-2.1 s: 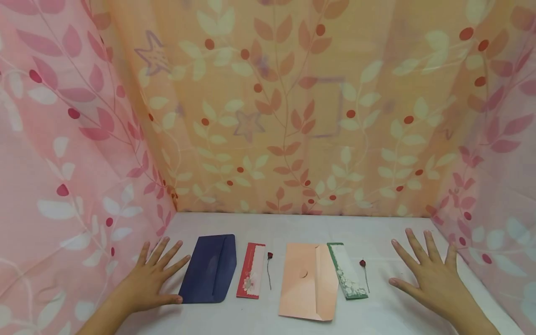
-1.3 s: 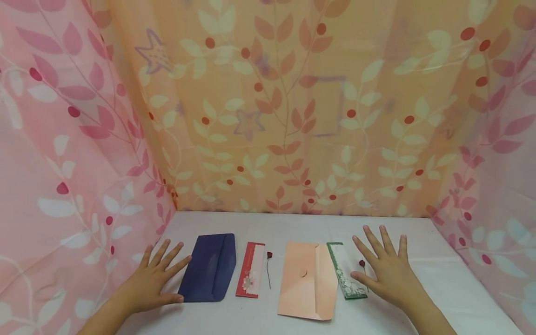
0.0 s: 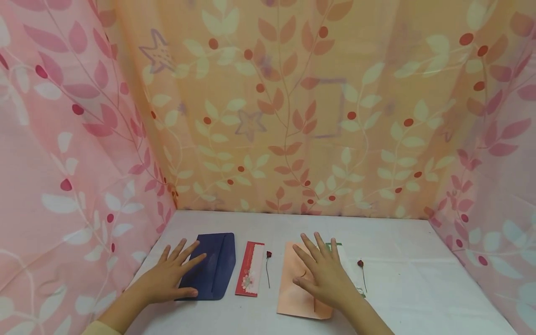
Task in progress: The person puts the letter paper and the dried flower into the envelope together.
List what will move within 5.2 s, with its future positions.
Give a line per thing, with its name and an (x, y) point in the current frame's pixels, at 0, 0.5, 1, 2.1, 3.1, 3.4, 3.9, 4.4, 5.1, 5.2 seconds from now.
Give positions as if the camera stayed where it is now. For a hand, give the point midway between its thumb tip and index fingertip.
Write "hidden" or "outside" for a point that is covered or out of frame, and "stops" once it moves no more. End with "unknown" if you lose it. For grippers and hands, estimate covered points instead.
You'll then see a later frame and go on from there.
left hand: (199, 276) (203, 277) (209, 276) (216, 279) (217, 280) (217, 279) (212, 279) stops

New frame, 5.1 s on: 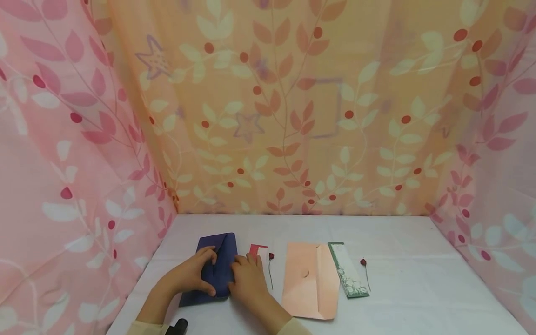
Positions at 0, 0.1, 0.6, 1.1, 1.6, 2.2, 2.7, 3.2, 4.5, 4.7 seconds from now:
red-bordered folded letter paper: (260, 257) (260, 257) (260, 257) (260, 257) (251, 271) (251, 273) (249, 273) stops
right hand: (229, 276) (232, 277) (246, 275) (254, 281) (255, 287) (256, 289) (257, 289) stops

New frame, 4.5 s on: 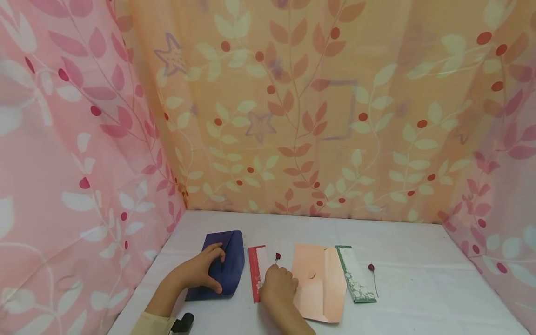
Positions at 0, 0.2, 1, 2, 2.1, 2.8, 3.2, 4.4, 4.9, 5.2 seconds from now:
red-bordered folded letter paper: (259, 273) (258, 273) (257, 273) (255, 260) (253, 260) (245, 263) (239, 265) (233, 263) stops
dried red flower with thin stem: (277, 260) (275, 259) (277, 259) (278, 256) (278, 256) (258, 258) hidden (259, 272) stops
right hand: (266, 286) (266, 286) (264, 286) (262, 271) (260, 271) (251, 272) (246, 268) (234, 265) (231, 267) (228, 267)

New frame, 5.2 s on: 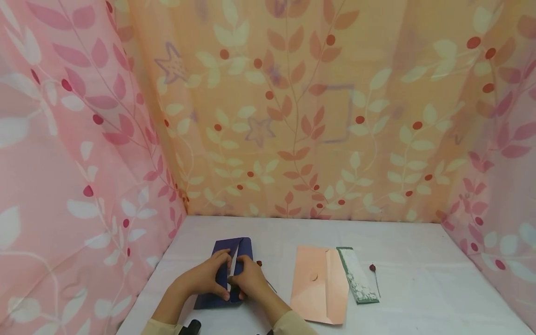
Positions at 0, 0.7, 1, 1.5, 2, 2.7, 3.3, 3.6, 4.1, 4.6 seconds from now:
red-bordered folded letter paper: (233, 265) (230, 267) (229, 270) (230, 276) hidden hidden hidden hidden hidden hidden
dried red flower with thin stem: (265, 274) (265, 274) (265, 274) (265, 274) (265, 274) (265, 274) (260, 271) (259, 271) (261, 269) (253, 268)
right hand: (231, 271) (230, 273) (229, 276) (231, 281) (244, 275) (259, 265) (258, 268) (258, 267) (258, 263) (253, 259)

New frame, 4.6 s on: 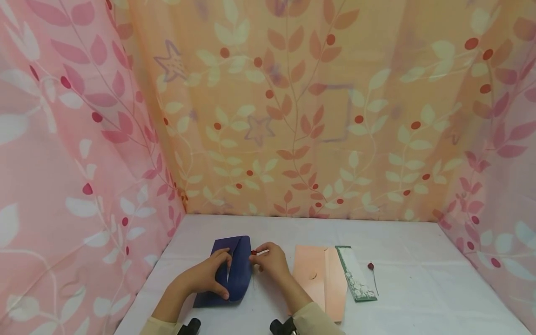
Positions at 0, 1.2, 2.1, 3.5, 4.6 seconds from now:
dried red flower with thin stem: (254, 266) (237, 262) (232, 262) hidden hidden
right hand: (252, 257) (239, 257) (231, 258) stops

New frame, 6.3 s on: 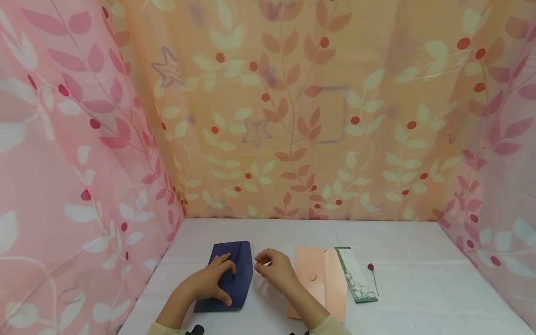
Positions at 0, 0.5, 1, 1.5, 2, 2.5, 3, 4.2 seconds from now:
left hand: (232, 290) (234, 289) (240, 277) (273, 284) (301, 291) (312, 293) (321, 294) (330, 298)
right hand: (254, 265) (263, 269) (278, 267) (304, 262) (320, 270) (334, 278) (338, 286) (337, 297)

